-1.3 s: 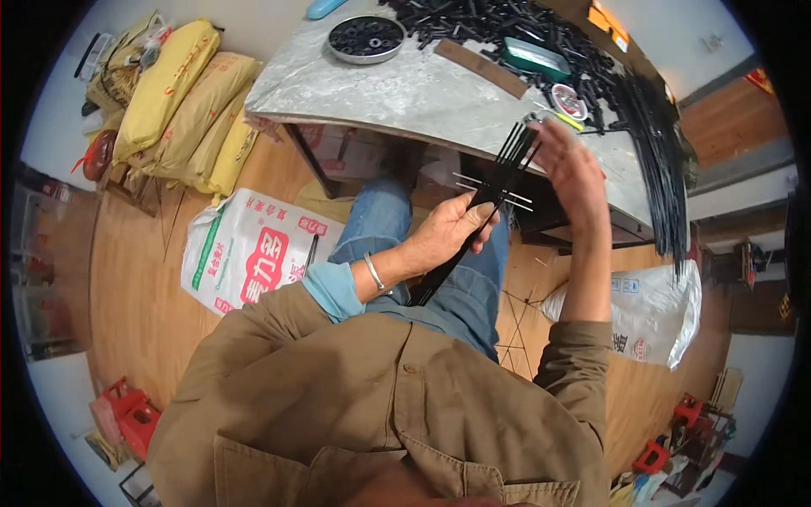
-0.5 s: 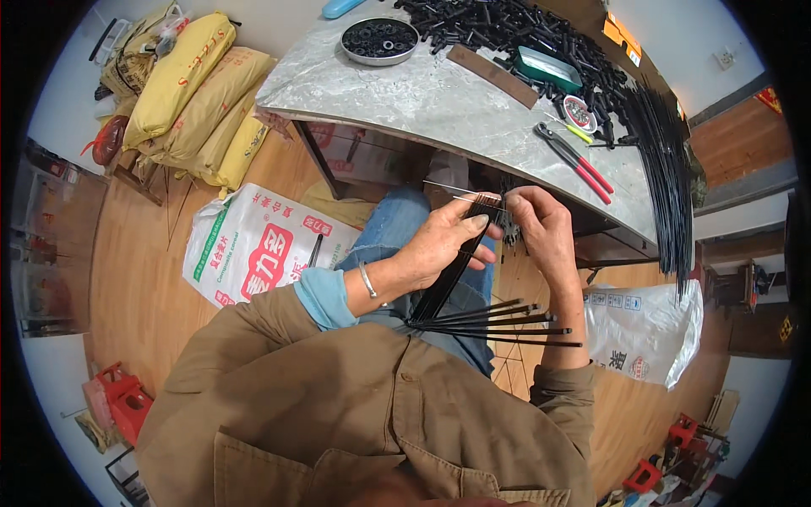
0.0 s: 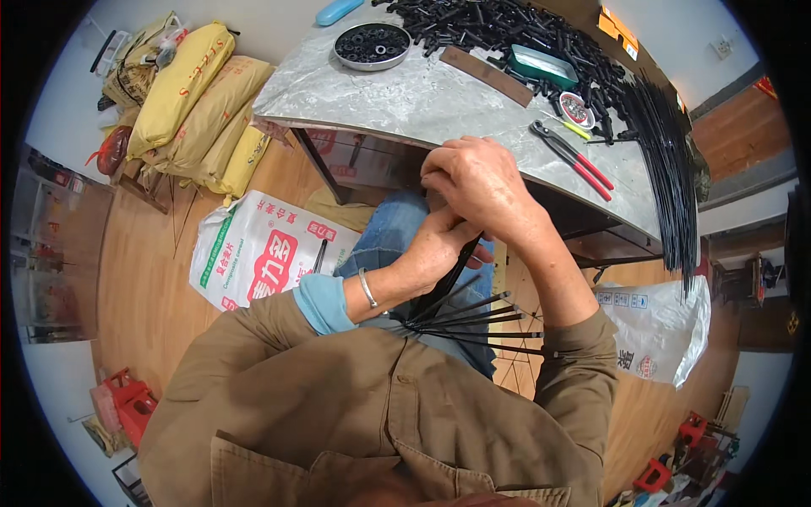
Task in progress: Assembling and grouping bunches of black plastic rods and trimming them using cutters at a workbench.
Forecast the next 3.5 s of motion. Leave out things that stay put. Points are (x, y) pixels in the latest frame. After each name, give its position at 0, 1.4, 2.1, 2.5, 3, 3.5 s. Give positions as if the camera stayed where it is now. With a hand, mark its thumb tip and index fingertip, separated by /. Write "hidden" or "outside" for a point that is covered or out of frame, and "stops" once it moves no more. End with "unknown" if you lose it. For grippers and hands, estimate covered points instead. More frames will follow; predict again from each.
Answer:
bunch of black ribs threaded on wire: (446, 281) (447, 259) (464, 239) (465, 246) (460, 247) (461, 251)
left hand: (483, 219)/(490, 216) (461, 174)/(470, 162) (444, 10)/(439, 9) (453, 2)/outside (456, 29)/(451, 27) (467, 37)/(457, 31)
right hand: (433, 180)/(438, 174) (454, 226)/(437, 219) (470, 211)/(455, 211) (469, 216)/(456, 213) (465, 213)/(452, 212) (475, 210)/(462, 211)

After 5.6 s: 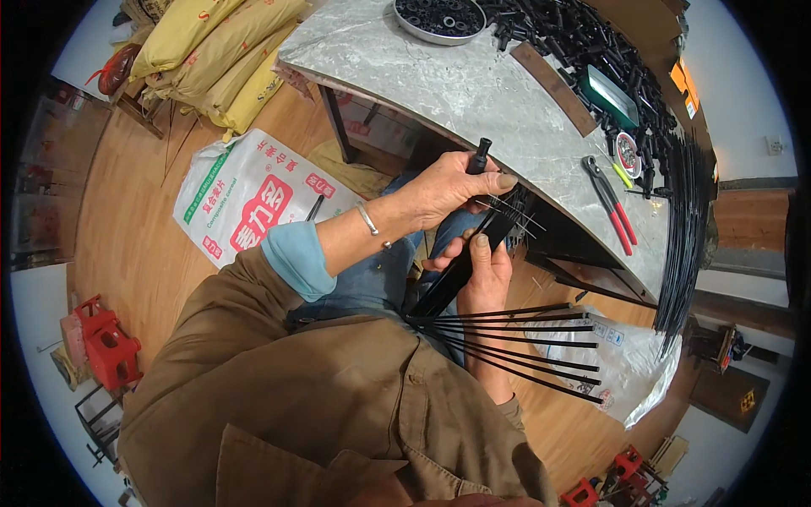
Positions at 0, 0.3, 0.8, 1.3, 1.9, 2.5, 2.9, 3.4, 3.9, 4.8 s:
black plastic tubular runner: (479, 160) (479, 161) (480, 158) (487, 159) (480, 154) (480, 152) (483, 155) (480, 150) (461, 182) (460, 183)
left hand: (511, 180)/(499, 185) (512, 179)/(497, 186) (514, 178)/(497, 183) (516, 177)/(501, 182) (509, 174)/(508, 174) (505, 175)/(506, 172) (509, 179)/(510, 178) (507, 178)/(508, 178) (486, 202)/(483, 194) (485, 204)/(486, 194)
right hand: (481, 233)/(467, 234) (480, 233)/(468, 235) (481, 233)/(469, 234) (483, 231)/(470, 233) (484, 232)/(474, 230) (483, 232)/(473, 233) (485, 232)/(473, 233) (478, 228)/(476, 222) (476, 231)/(474, 218) (469, 234)/(454, 232)

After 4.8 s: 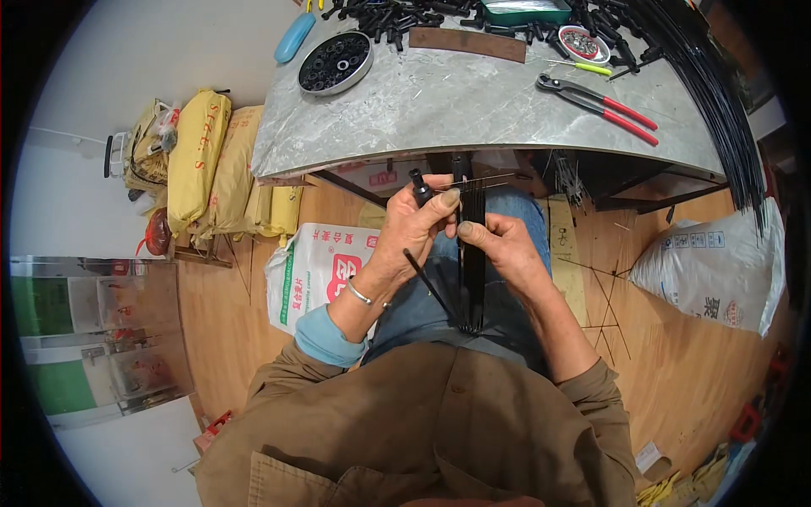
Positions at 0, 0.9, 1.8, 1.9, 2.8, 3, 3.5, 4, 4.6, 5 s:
black plastic tubular runner: (421, 189) (428, 196) (456, 152) (460, 152) (463, 154) (461, 158) (464, 160) (467, 161) (486, 167) (471, 159)
left hand: (452, 194)/(456, 183) (458, 199)/(463, 195) (468, 135)/(485, 145) (469, 138)/(486, 144) (466, 148)/(482, 142) (461, 149)/(483, 143) (452, 145)/(475, 149) (468, 208)/(473, 183) (478, 213)/(491, 188) (465, 198)/(476, 172)
right hand: (459, 228)/(453, 232) (454, 222)/(460, 202) (461, 213)/(465, 209) (461, 211)/(466, 209) unknown

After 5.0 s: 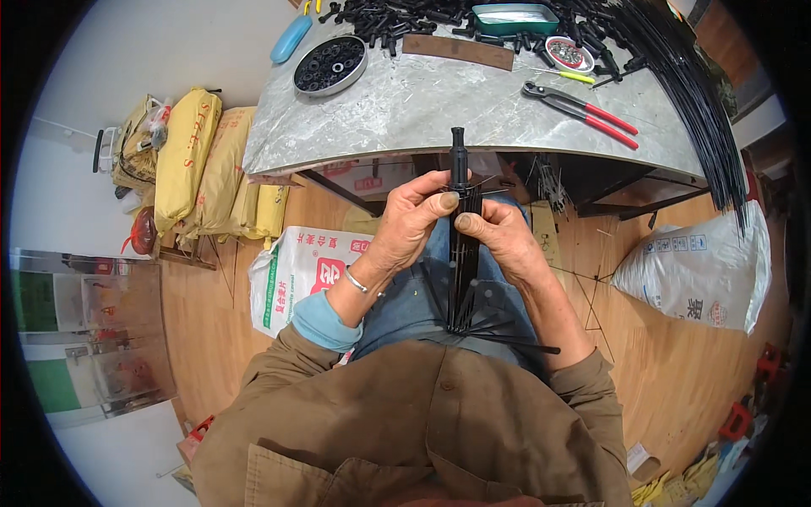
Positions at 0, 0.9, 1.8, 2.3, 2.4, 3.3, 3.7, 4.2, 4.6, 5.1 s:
bunch of black ribs threaded on wire: (464, 264) (465, 268) (466, 266) (454, 259) (452, 255) (451, 260) (445, 260) stops
black plastic tubular runner: (459, 160) (463, 163) (466, 161) (466, 149) (460, 146) (462, 157) (454, 158) (450, 153) (443, 156) (454, 160)
left hand: (453, 197)/(463, 173) (451, 198)/(465, 175) (446, 197)/(451, 156) (453, 181)/(444, 167) (461, 183)/(452, 165) (458, 200)/(453, 177) (449, 200)/(447, 179) (453, 194)/(449, 177) (448, 192)/(455, 176) (452, 194)/(462, 178)
right hand: (457, 219)/(452, 216) (462, 220)/(457, 229) (467, 211)/(453, 198) (456, 200)/(456, 177) (456, 196)/(460, 170) (454, 213)/(462, 221) (452, 214)/(457, 223) (444, 211)/(459, 222) (442, 211)/(458, 221) (450, 208)/(474, 222)

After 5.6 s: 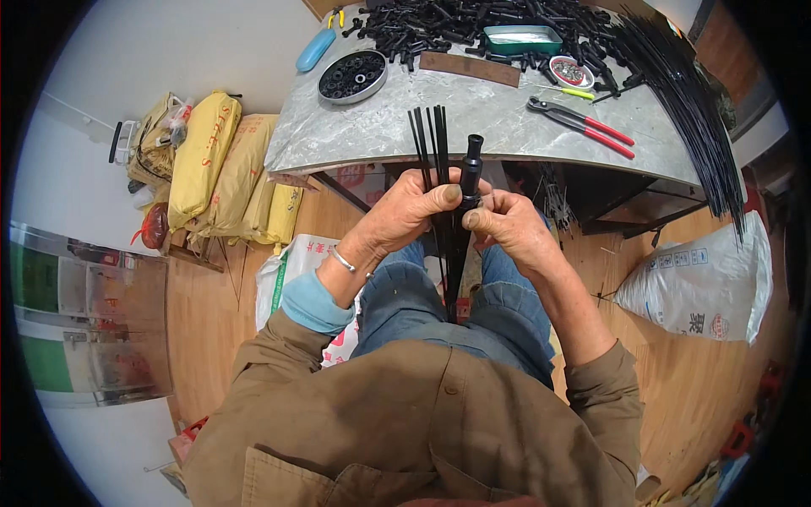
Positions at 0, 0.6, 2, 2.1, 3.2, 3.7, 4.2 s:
bunch of black ribs threaded on wire: (450, 248) (450, 244) (448, 228) (448, 227) (450, 229) (454, 232) (454, 239)
black plastic tubular runner: (471, 167) (466, 157) (457, 154) (457, 154) (461, 144) (467, 147) (479, 157)
red-handled cutters: (584, 124) (584, 124) (584, 124) (584, 124) (526, 207) (524, 222) (524, 272)
left hand: (460, 189)/(477, 184) (457, 172)/(482, 194) (458, 178)/(479, 175) (457, 178)/(477, 178) (455, 158)/(473, 187) (464, 161)/(478, 187) (465, 171)/(485, 203)
right hand: (460, 218)/(474, 217) (452, 203)/(459, 181) (542, 151)/(546, 153) (561, 134)/(568, 135) (549, 229)/(552, 213) (532, 250)/(540, 234) (532, 295)/(528, 297)

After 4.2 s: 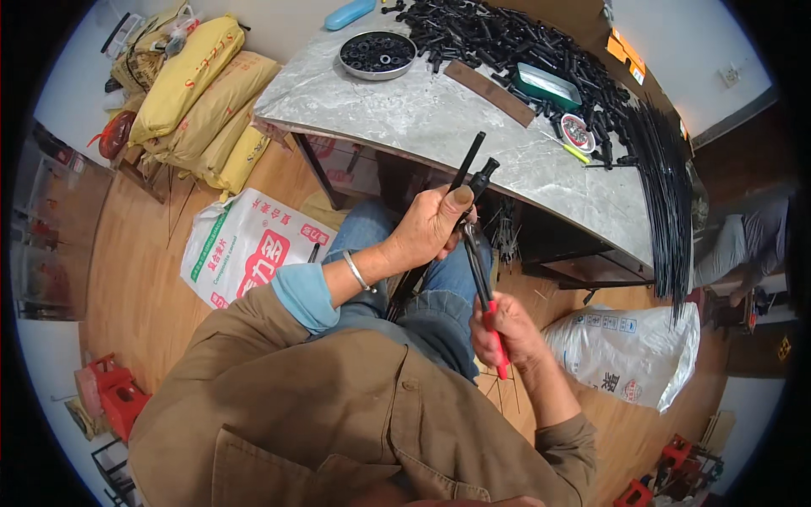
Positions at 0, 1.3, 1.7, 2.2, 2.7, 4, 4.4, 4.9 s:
black plastic tubular runner: (482, 179) (482, 182) (480, 177) (498, 191) (485, 177) (458, 165) (465, 176) (459, 173)
red-handled cutters: (485, 295) (475, 296) (461, 292) (508, 302) (515, 273) (480, 283) (491, 310) (493, 308)
left hand: (468, 188)/(468, 222) (465, 189)/(464, 233) (463, 179)/(470, 225) (481, 193)/(479, 238) (473, 188)/(480, 221) (468, 185)/(462, 205) stops
right hand: (490, 318)/(482, 319) (470, 300)/(463, 327) (454, 294)/(447, 319) (497, 310)/(504, 331) (522, 288)/(540, 277) (465, 313)/(474, 295) (474, 312)/(460, 325) (478, 316)/(465, 328)

